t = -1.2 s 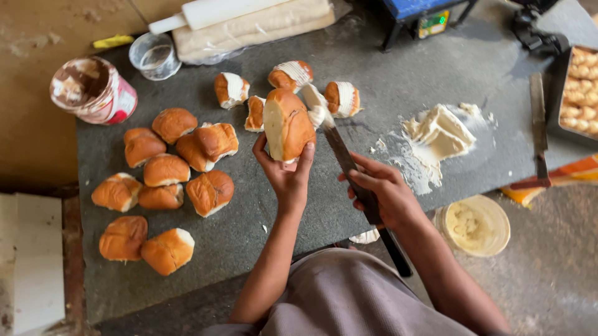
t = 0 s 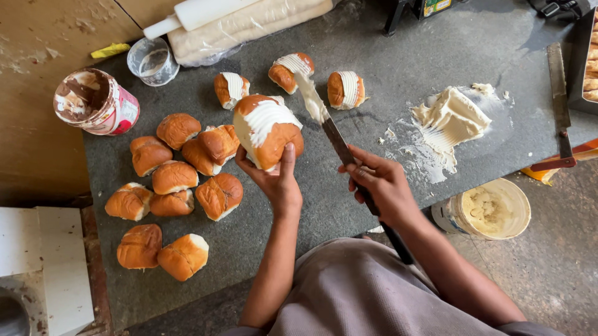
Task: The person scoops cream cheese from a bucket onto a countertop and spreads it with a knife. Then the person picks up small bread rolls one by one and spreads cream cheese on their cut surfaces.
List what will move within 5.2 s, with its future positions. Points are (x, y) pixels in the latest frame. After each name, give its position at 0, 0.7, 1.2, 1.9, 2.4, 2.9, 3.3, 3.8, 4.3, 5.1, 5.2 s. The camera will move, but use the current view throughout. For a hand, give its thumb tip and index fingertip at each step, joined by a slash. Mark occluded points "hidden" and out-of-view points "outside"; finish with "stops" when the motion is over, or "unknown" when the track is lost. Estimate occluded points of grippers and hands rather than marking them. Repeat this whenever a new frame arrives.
long serrated knife with black handle: (348, 161) (306, 169) (361, 147) (364, 153) (347, 176) (333, 155) (323, 174) (371, 154) (360, 174) (333, 171) (351, 159)
oval golden bread roll: (268, 131) (278, 137) (276, 135) (281, 138) (276, 132) (294, 141) (291, 147) (306, 157) (306, 135) (309, 154) (310, 159)
left hand: (289, 149)/(247, 140) (301, 152)/(258, 144) (267, 152)/(272, 134) (261, 148)/(274, 131) (296, 150)/(253, 141) (311, 157)/(275, 148) (296, 160)/(274, 146) (298, 165)/(292, 156) (318, 147)/(287, 140) (316, 161)/(295, 150) (310, 161)/(293, 154)
right hand: (352, 172)/(346, 147) (321, 194)/(307, 170) (369, 168)/(364, 146) (368, 168)/(362, 150) (347, 170)/(339, 150) (338, 170)/(332, 146) (331, 190)/(318, 174) (381, 176)/(379, 158) (358, 165)/(353, 155) (345, 187)/(338, 169) (364, 180)/(361, 160)

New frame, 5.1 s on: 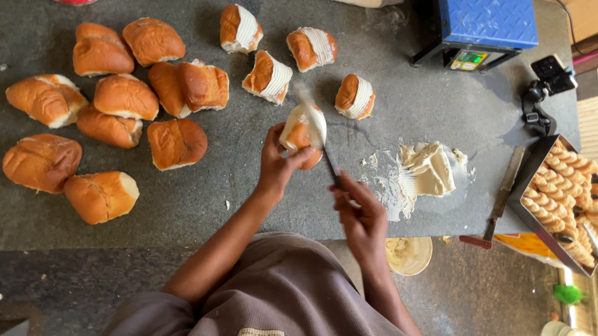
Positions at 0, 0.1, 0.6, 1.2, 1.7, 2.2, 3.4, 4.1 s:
long serrated knife with black handle: (334, 175) (354, 168) (379, 178) (426, 188) (418, 201) (376, 174) (370, 174) (355, 179)
squarish golden bread roll: (205, 86) (205, 86) (192, 90) (235, 90) (342, 143) (397, 156) (417, 144) (382, 134)
left hand: (313, 151)/(292, 126) (303, 146)/(285, 128) (194, 87)/(157, 81) (218, 99)/(199, 87) (279, 130)/(288, 113) (327, 129)/(336, 105) (353, 131)/(306, 90) (340, 143)/(309, 102)
right hand: (339, 197)/(339, 174) (358, 196)/(362, 174) (380, 189)/(383, 170) (423, 205)/(430, 184) (417, 206)/(421, 193) (370, 189)/(380, 165) (368, 183)/(372, 156) (351, 199)/(355, 173)

